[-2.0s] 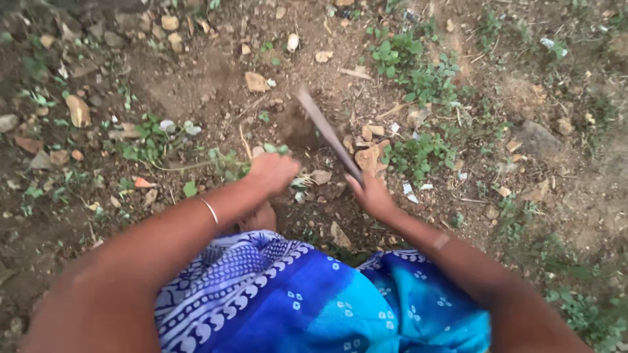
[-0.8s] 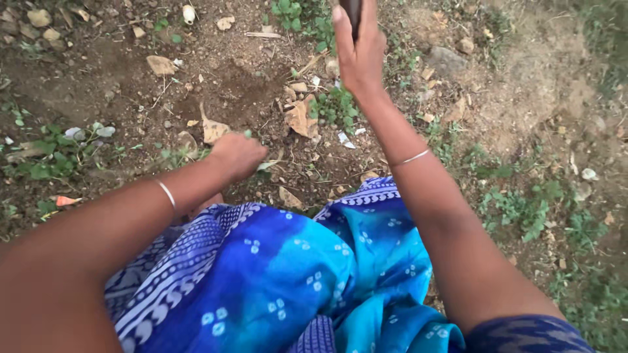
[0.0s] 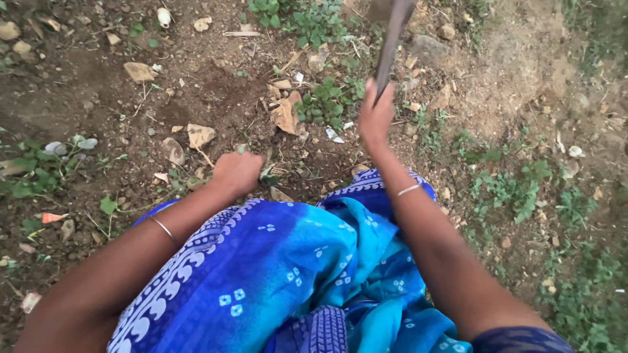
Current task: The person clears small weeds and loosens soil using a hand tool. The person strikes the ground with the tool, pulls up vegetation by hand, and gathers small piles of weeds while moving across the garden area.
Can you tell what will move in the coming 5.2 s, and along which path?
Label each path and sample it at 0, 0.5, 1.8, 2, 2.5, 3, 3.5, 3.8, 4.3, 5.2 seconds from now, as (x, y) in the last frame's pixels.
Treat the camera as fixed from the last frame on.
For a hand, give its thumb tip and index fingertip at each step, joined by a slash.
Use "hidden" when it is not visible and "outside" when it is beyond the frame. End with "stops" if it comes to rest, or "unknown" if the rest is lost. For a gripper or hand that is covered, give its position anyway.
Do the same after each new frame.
short-handled hand hoe: (391, 44) (383, 95) (433, 75) (429, 63) (419, 65) (416, 62) stops
bunch of green weeds: (260, 175) (257, 180) (318, 132) (314, 130) (329, 155) (330, 124) (321, 126) (315, 120) (320, 161) (300, 141)
left hand: (251, 179)/(254, 175) (248, 183)/(249, 178) (329, 126)/(345, 108) (329, 121)/(325, 111) (334, 154)/(333, 154) (343, 121)/(341, 115) (330, 116)/(326, 114) (330, 115)/(330, 112) (334, 153)/(335, 148) (316, 128)/(309, 127)
right hand: (370, 84)/(376, 92) (366, 122)/(359, 135) (423, 83)/(402, 95) (419, 77)/(399, 92) (411, 74)/(393, 91) stops

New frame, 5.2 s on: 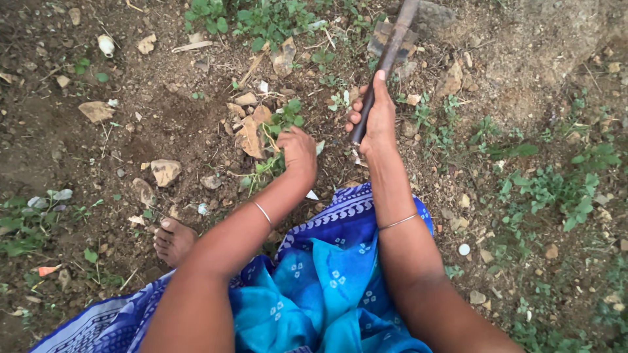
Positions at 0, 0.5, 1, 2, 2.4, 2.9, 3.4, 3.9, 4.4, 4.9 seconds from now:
short-handled hand hoe: (391, 54) (391, 54) (421, 57) (425, 61) (427, 65) (425, 64) (388, 76) (394, 175) (522, 134) (435, 199)
bunch of green weeds: (280, 157) (274, 163) (319, 135) (270, 190) (337, 169) (332, 167) (193, 233) (202, 276) (337, 179) (389, 199)
left hand: (296, 139)/(289, 139) (289, 149)/(283, 145) (347, 136)/(350, 115) (293, 195)/(297, 184) (360, 167)/(369, 160) (337, 170)/(349, 154) (193, 230)/(211, 215) (215, 285)/(231, 259) (357, 200)/(363, 179) (390, 192)/(390, 191)
right hand: (384, 72)/(365, 92) (383, 71)/(365, 91) (418, 69)/(394, 88) (431, 70)/(404, 84) (431, 71)/(404, 85) (431, 69)/(402, 84) (390, 99)/(388, 101) (408, 211)/(408, 206) (497, 173)/(476, 173) (433, 241)/(431, 246)

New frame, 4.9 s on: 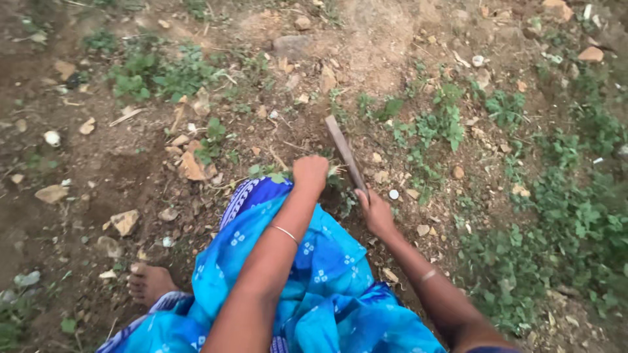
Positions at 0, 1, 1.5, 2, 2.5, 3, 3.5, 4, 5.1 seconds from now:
short-handled hand hoe: (348, 159) (369, 94) (369, 150) (420, 50) (354, 131) (405, 127) (450, 150) (396, 247) (491, 172)
bunch of green weeds: (319, 176) (327, 181) (327, 183) (337, 182) (334, 185) (335, 174) (358, 178) (348, 173) (364, 198)
left hand: (317, 170)/(318, 170) (316, 175)/(317, 174) (317, 177)/(318, 173) (328, 186)/(337, 173) (322, 185)/(323, 180) (330, 182)/(332, 173) (357, 186)/(358, 167) (350, 184)/(343, 171) (364, 206)/(365, 188)
right hand: (359, 189)/(365, 198) (372, 143)/(371, 157) (368, 187)/(372, 190) (403, 76)/(401, 80) (358, 166)/(356, 175) (402, 162)/(403, 167) (442, 184)/(430, 194) (402, 294)/(400, 307) (477, 220)/(463, 229)

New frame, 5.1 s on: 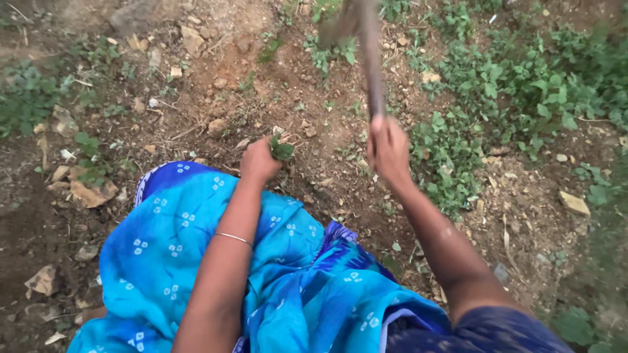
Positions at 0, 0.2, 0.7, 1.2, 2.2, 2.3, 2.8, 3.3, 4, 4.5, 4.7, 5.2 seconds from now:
short-handled hand hoe: (373, 69) (379, 29) (337, 108) (314, 79) (342, 125) (344, 95) (328, 65) outside (357, 72) (345, 95) stops
bunch of green weeds: (280, 150) (279, 150) (286, 146) (283, 144) (294, 135) (295, 135) (278, 128) (254, 118) (227, 119) (162, 130) (170, 127) (174, 125)
left hand: (283, 158)/(277, 140) (280, 159)/(275, 140) (287, 153)/(283, 138) (283, 150)/(280, 135) (295, 144)/(286, 132) (295, 142)/(287, 128) (281, 131)/(272, 122) (260, 118)/(248, 112) (241, 117)/(224, 117) (176, 112)/(156, 119) (181, 113)/(160, 118) (186, 107)/(164, 115)
right hand: (378, 122)/(374, 137) (368, 78)/(364, 82) (359, 159)/(361, 176) (320, 121)/(323, 125) (346, 161)/(344, 181) (347, 141)/(342, 160) (325, 105)/(327, 119) (300, 56)/(294, 68) (353, 110)/(364, 115) (283, 139)/(320, 119) (260, 83)/(279, 66) (258, 176)/(255, 140)

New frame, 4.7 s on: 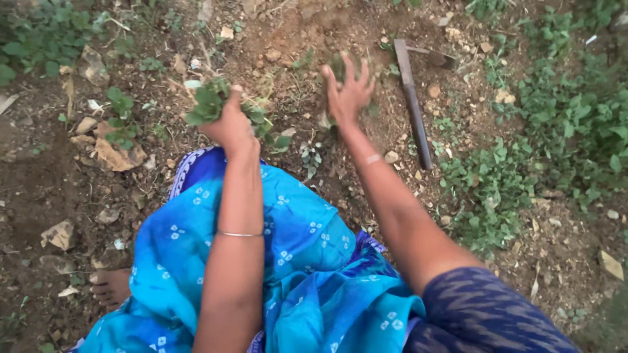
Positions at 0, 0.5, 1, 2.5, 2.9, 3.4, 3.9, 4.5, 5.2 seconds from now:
bunch of green weeds: (218, 103) (224, 103) (236, 98) (188, 97) (199, 92) (178, 97) (175, 103) (183, 100) (207, 86)
left hand: (234, 89)/(208, 90) (241, 85)/(214, 87) (253, 82)/(231, 85) (199, 80)/(176, 88) (215, 79)/(187, 85) (192, 80)/(170, 88) (183, 85)/(161, 99) (193, 82)/(175, 96) (228, 83)/(206, 82)
right hand: (325, 69)/(349, 51) (301, 174)/(304, 132) (284, 95)/(270, 79) (258, 133)/(246, 115) (351, 85)/(357, 72) (289, 155)/(294, 126) (230, 127)/(213, 106) (209, 28)/(198, 2) (343, 79)/(341, 70)

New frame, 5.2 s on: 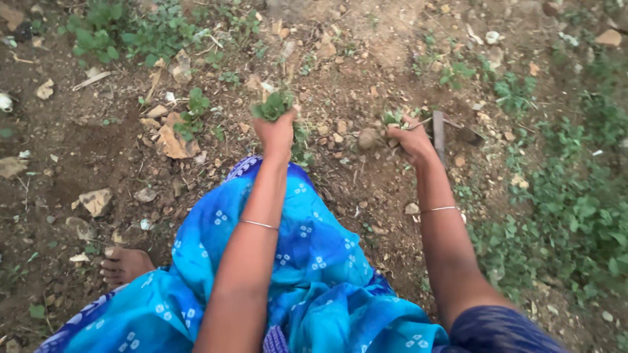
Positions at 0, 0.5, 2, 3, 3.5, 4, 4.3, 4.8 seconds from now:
bunch of green weeds: (275, 107) (344, 147) (321, 139) (330, 147) (347, 147) (337, 154) (333, 139) (344, 145)
left hand: (293, 108)/(274, 103) (343, 132)/(344, 126) (320, 139)/(321, 138) (338, 158)/(339, 140) (345, 152)/(339, 132) (347, 169)/(340, 149) (344, 149)/(330, 119) (348, 151)/(341, 141)
right hand: (387, 130)/(386, 122) (366, 125)/(345, 124) (342, 162)/(336, 160) (346, 140)/(337, 144) (370, 163)/(388, 127) (339, 144)/(334, 135) (348, 140)/(342, 135) (351, 163)/(366, 122)

